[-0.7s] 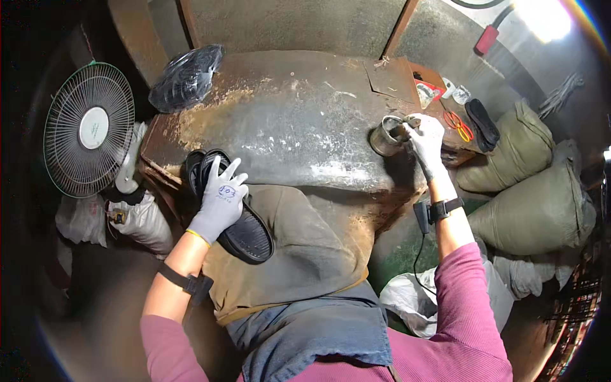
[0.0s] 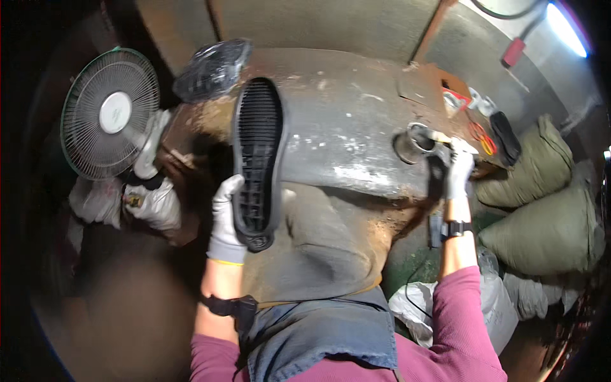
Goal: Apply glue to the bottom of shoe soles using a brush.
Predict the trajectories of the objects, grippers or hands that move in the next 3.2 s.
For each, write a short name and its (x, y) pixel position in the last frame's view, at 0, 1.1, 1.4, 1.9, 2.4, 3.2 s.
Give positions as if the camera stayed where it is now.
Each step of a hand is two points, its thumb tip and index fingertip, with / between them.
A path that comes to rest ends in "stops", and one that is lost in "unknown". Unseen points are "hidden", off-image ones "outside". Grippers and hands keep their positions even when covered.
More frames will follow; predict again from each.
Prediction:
black rubber shoe sole: (258, 160) (308, 193) (299, 172) (312, 194) (317, 213) (311, 212)
wooden-handled glue brush: (450, 141) (329, 184) (325, 237) (365, 151) (351, 152) (354, 148)
left hand: (238, 179)/(267, 160) (280, 195)/(318, 190) (274, 183)/(307, 185) (288, 207)/(301, 191) (288, 212)/(321, 214) (281, 208)/(317, 208)
right hand: (454, 141)/(451, 138) (337, 184)/(336, 174) (330, 244)/(328, 233) (374, 161)/(370, 152) (350, 157)/(345, 149) (353, 155)/(356, 150)

